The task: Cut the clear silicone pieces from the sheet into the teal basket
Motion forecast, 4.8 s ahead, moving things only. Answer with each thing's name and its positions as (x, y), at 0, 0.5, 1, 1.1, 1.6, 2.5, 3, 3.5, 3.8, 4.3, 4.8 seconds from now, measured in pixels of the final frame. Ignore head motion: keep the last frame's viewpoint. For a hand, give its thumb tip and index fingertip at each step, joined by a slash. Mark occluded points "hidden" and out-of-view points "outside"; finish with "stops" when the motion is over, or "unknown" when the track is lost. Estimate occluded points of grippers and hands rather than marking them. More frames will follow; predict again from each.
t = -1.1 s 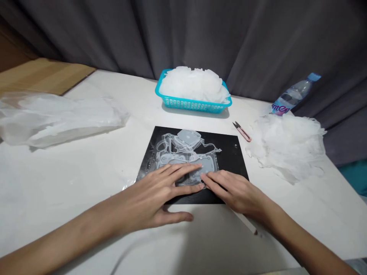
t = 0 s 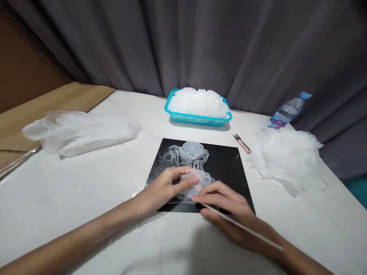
white craft knife: (238, 225) (225, 200) (223, 210) (225, 210) (224, 214) (224, 194) (233, 202) (218, 195) (234, 180) (235, 217) (240, 212)
clear silicone piece: (194, 184) (189, 188) (189, 189) (190, 190) (190, 191) (194, 192) (200, 194) (197, 209) (198, 196) (202, 191) (204, 195)
left hand: (201, 176)/(201, 188) (204, 187)/(194, 185) (205, 188)/(199, 185) (204, 187)/(199, 185) (205, 191)/(199, 189) (203, 183)/(201, 189) (193, 203)/(204, 200) (193, 212)/(211, 213) (190, 194)/(199, 191) (191, 193)/(201, 189) (193, 189)/(195, 191)
right hand: (210, 211)/(196, 201) (205, 187)/(205, 185) (208, 191)/(209, 193) (209, 191)/(210, 192) (209, 194)/(209, 198) (206, 181)/(205, 186) (206, 190)/(205, 191) (215, 177)/(216, 182) (221, 167)/(221, 165) (215, 192)/(212, 191) (215, 187)/(215, 187)

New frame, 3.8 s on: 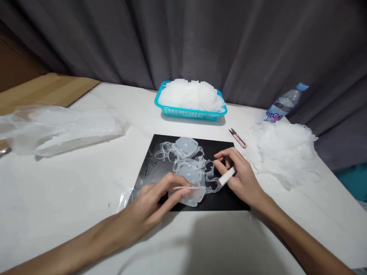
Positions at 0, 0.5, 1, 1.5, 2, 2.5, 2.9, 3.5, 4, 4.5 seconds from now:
white craft knife: (227, 176) (227, 216) (232, 212) (234, 212) (224, 196) (228, 133) (228, 111) (223, 192) (222, 201) (223, 213)
stringy silicone sheet remnant: (188, 159) (185, 159) (185, 159) (185, 159) (185, 159) (181, 162) (184, 161) stops
clear silicone piece: (190, 195) (194, 190) (195, 195) (197, 199) (199, 175) (218, 97) hidden hidden hidden hidden
clear silicone piece: (190, 175) (190, 175) (190, 175) (190, 175) (190, 175) (184, 184) (187, 180) (185, 181) stops
left hand: (181, 193)/(190, 190) (182, 192)/(192, 188) (184, 188)/(186, 190) (184, 199)/(191, 197) (179, 189)/(191, 182) (177, 191)/(189, 185) (181, 194)/(192, 177) (177, 212)/(193, 195) (174, 217)/(192, 197) (171, 210)/(191, 197)
right hand: (214, 164)/(214, 161) (206, 191)/(203, 190) (207, 186)/(206, 185) (208, 186)/(210, 187) (214, 169)/(209, 168) (222, 91)/(221, 93) (227, 94)/(220, 102) (198, 188)/(197, 186) (195, 198)/(191, 198) (197, 196)/(190, 200)

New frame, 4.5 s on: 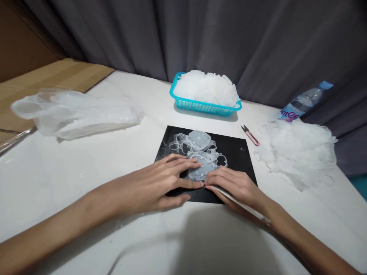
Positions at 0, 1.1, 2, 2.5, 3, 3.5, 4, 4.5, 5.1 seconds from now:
white craft knife: (240, 204) (234, 207) (248, 190) (259, 210) (276, 209) (226, 199) (219, 203) (253, 161) (231, 160)
stringy silicone sheet remnant: (198, 151) (198, 151) (200, 152) (201, 150) (200, 151) (198, 151) (199, 150) (213, 148) (215, 148)
clear silicone piece: (200, 170) (200, 170) (207, 157) (211, 155) (192, 181) (191, 181) (192, 181) (189, 187) (194, 176)
left hand: (187, 197)/(206, 187) (185, 193)/(205, 188) (200, 177)/(195, 189) (200, 157)/(190, 178) (204, 175)/(200, 166) (208, 179)/(201, 180) (210, 182)/(199, 181) (206, 185)/(199, 187) (206, 180)/(205, 181)
right hand: (212, 187)/(206, 189) (210, 187)/(206, 181) (231, 159)/(227, 155) (224, 180)/(216, 170) (249, 178)/(223, 175) (210, 183)/(204, 184) (212, 180)/(207, 183) (243, 148)/(240, 148) (233, 152)/(230, 152)

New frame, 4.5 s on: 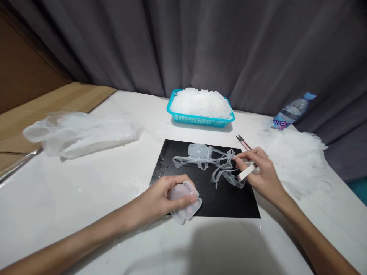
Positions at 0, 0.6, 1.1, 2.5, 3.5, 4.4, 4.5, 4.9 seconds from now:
white craft knife: (247, 172) (228, 171) (229, 165) (346, 150) (217, 196) (215, 200) (226, 192) (268, 179)
stringy silicone sheet remnant: (209, 160) (212, 159) (231, 167) (315, 131) hidden hidden hidden hidden
clear silicone piece: (185, 202) (188, 190) (188, 183) (189, 180) (181, 129) (221, 109) (226, 122) (235, 154)
left hand: (201, 199)/(195, 200) (201, 194)/(200, 195) (198, 180)/(194, 180) (197, 173)/(195, 173) (188, 128)/(184, 129) (220, 111)/(218, 97) (224, 123)/(226, 110) (236, 154)/(239, 146)
right hand: (238, 159)/(235, 159) (228, 163)/(226, 163) (229, 156)/(224, 147) (337, 135)/(313, 138) (211, 180)/(210, 174) (212, 181)/(209, 172) (221, 172)/(217, 165) (246, 156)/(240, 154)

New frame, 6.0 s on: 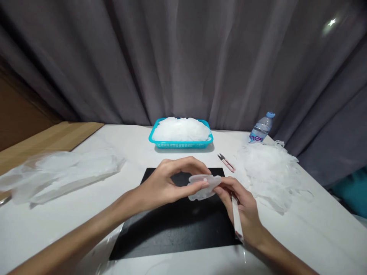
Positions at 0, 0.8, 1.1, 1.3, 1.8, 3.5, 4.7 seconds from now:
white craft knife: (236, 217) (216, 205) (216, 208) (213, 210) (209, 210) (210, 212) (246, 127)
clear silicone piece: (204, 186) (191, 115) (185, 116) (185, 116) hidden hidden hidden
full molded silicone sheet: (62, 175) (62, 175) (62, 175) (62, 175) (62, 175) (110, 154) (162, 179)
left hand: (206, 184)/(209, 176) (192, 107)/(190, 103) (164, 111)/(162, 107) (129, 114)/(127, 110) (195, 110)/(194, 108) (114, 125)/(117, 137) (102, 128)/(120, 131)
right hand: (216, 188)/(212, 183) (213, 180)/(208, 180) (213, 182)/(208, 182) (209, 185)/(206, 185) (207, 183)/(202, 185) (199, 191)/(198, 189) (199, 124)/(209, 108)

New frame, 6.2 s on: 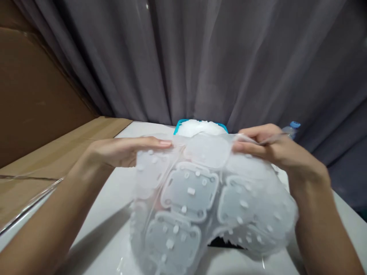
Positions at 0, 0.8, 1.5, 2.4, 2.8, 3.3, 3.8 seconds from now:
white craft knife: (272, 139) (193, 201) (203, 242) outside (214, 237) (212, 260) hidden
full molded silicone sheet: (209, 199) (181, 206) (191, 204) (188, 209) (187, 209) (187, 209) hidden
right hand: (231, 148)/(256, 152) (190, 210)/(196, 192) (200, 238)/(187, 228) (186, 262)/(183, 249) (187, 267)/(187, 264) outside unknown

